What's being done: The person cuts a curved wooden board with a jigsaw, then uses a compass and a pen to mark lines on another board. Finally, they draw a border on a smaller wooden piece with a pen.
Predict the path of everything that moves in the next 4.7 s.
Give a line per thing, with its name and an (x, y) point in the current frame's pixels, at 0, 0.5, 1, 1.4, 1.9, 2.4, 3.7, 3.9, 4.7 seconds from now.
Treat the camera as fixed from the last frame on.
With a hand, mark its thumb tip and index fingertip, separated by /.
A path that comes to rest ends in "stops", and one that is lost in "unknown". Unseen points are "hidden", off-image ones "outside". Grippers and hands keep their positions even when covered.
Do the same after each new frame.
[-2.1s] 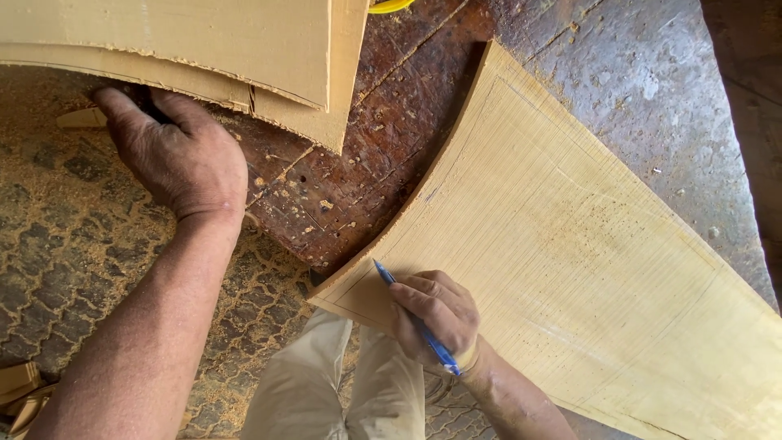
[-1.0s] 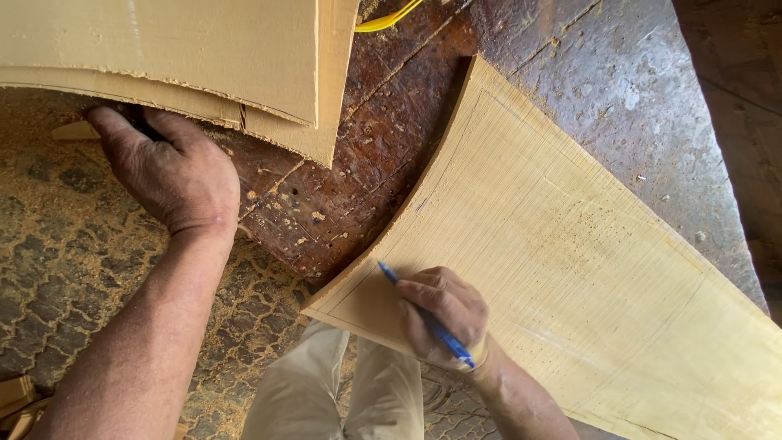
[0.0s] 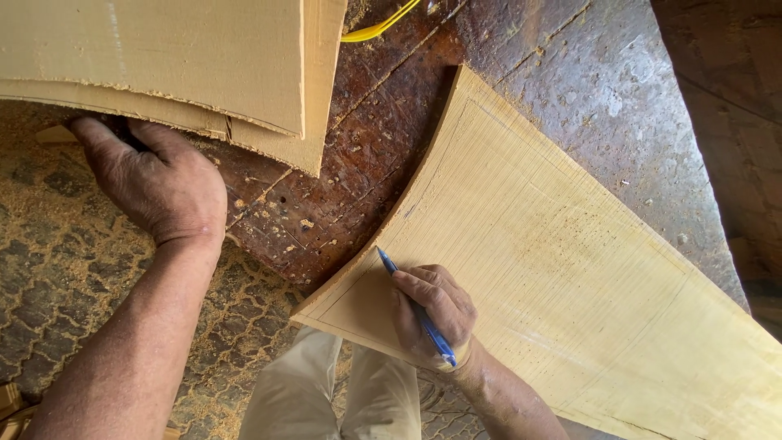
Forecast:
blue ballpoint pen: (417, 308) (420, 304) (418, 304) (418, 310) (413, 312) (400, 334) (390, 336) (388, 335) (380, 341)
right hand: (400, 284)/(401, 276) (402, 277)/(407, 271) (403, 277)/(405, 272) (398, 283)/(400, 277) (398, 284)/(399, 277) (387, 302)/(383, 303) (377, 310)/(377, 303) (376, 306)/(377, 302) (366, 313)/(369, 309)

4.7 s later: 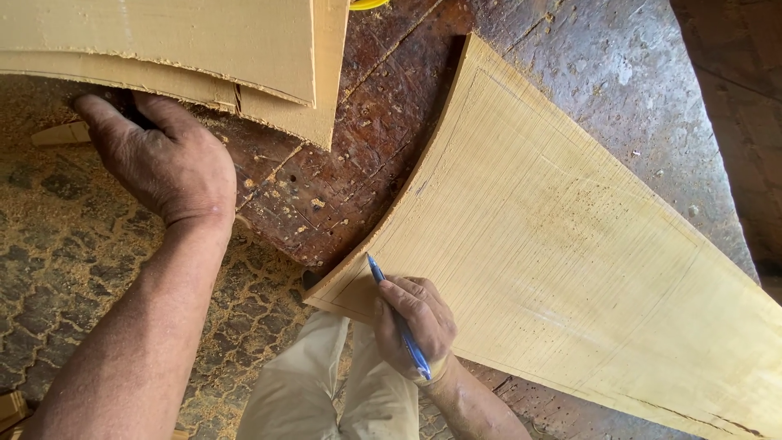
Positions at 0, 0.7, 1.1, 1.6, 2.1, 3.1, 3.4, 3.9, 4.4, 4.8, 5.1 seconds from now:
blue ballpoint pen: (398, 318) (393, 326) (387, 336) (378, 341) (369, 348) (360, 362) (356, 362) (357, 363) (394, 337) (469, 251) (466, 247)
left hand: (147, 108)/(63, 91) (148, 109)/(71, 94) (152, 108)/(83, 87) (149, 106)/(71, 88) (145, 103)/(68, 84) (150, 107)/(71, 92) (151, 105)/(72, 90) (149, 96)/(75, 83) (145, 98)/(65, 78) (146, 121)/(77, 80) (147, 118)/(92, 76)
right hand: (382, 292)/(386, 286) (376, 298)/(380, 294) (365, 303)/(367, 301) (362, 313)/(366, 310) (354, 322)/(352, 313) (338, 338)/(338, 334) (336, 337)/(334, 333) (333, 339)/(335, 336) (377, 318)/(382, 310) (445, 232)/(448, 228) (443, 229)/(444, 218)

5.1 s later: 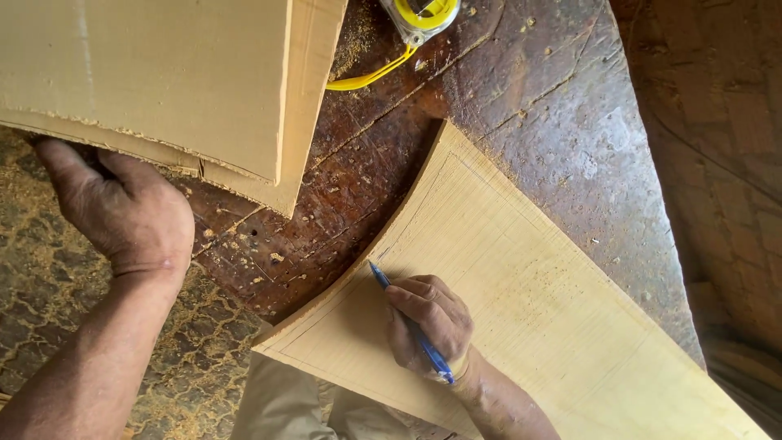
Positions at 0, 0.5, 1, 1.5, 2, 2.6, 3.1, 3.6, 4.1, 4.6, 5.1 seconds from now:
blue ballpoint pen: (412, 323) (411, 319) (411, 319) (409, 323) (407, 324) (402, 333) (399, 337) (407, 327) (442, 283) (442, 288) (433, 297)
left hand: (108, 153)/(54, 110) (107, 158)/(55, 112) (104, 162)/(56, 124) (106, 159)/(61, 113) (107, 159)/(61, 118) (108, 156)/(68, 115) (110, 165)/(73, 122) (110, 162)/(65, 116) (107, 156)/(78, 112) (105, 162)/(94, 129) (112, 166)/(103, 136)
right hand: (394, 298)/(393, 292) (394, 294)/(395, 288) (394, 294)/(395, 287) (393, 295)/(392, 291) (392, 297)/(389, 291) (385, 303)/(382, 302) (381, 307)/(377, 308) (387, 315)/(387, 309) (425, 255)/(429, 251) (423, 262)/(424, 259) (417, 272)/(415, 264)

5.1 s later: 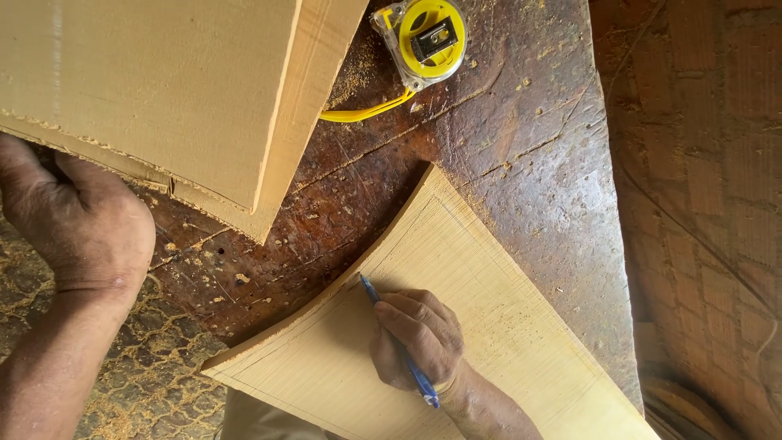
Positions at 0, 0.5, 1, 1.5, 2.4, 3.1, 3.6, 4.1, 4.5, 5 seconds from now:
blue ballpoint pen: (398, 341) (389, 351) (449, 307) (441, 296) (439, 303) (438, 310) (457, 279) (453, 283) (451, 287) (451, 290)
left hand: (71, 164)/(66, 131) (65, 159)/(57, 126) (62, 146)/(43, 108) (73, 139)/(82, 127) (65, 147)/(79, 124) (66, 135)/(76, 126) (68, 133)/(80, 127) (65, 131)/(84, 126) (76, 128)/(92, 130) (73, 122)/(90, 126)
right hand: (386, 312)/(384, 306) (369, 317)/(370, 325) (428, 282)/(430, 289) (424, 273)/(423, 265) (418, 275)/(420, 273) (418, 286)/(416, 280) (441, 251)/(442, 247) (437, 263)/(437, 250) (432, 262)/(434, 254) (430, 266)/(432, 258)

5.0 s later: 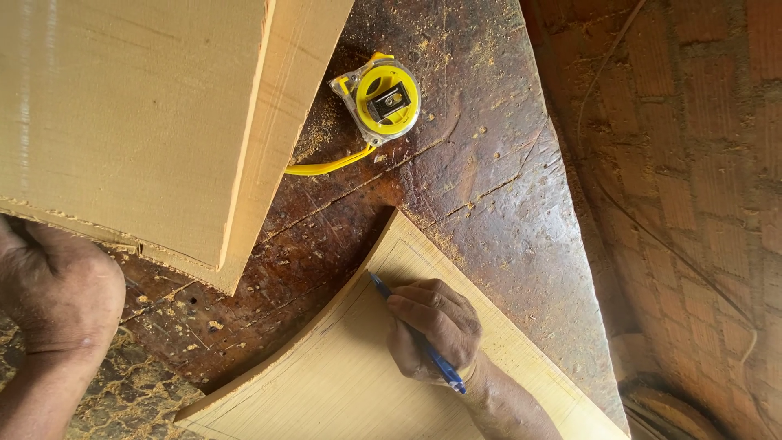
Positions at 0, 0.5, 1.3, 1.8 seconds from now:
blue ballpoint pen: (417, 332) (424, 319) stops
left hand: (44, 191)/(62, 189) (39, 206)/(56, 195) (48, 191)/(85, 206) (45, 208)/(87, 231)
right hand: (398, 308)/(397, 303) (412, 295)/(407, 297) (407, 286)/(408, 282) (408, 287)/(410, 281)

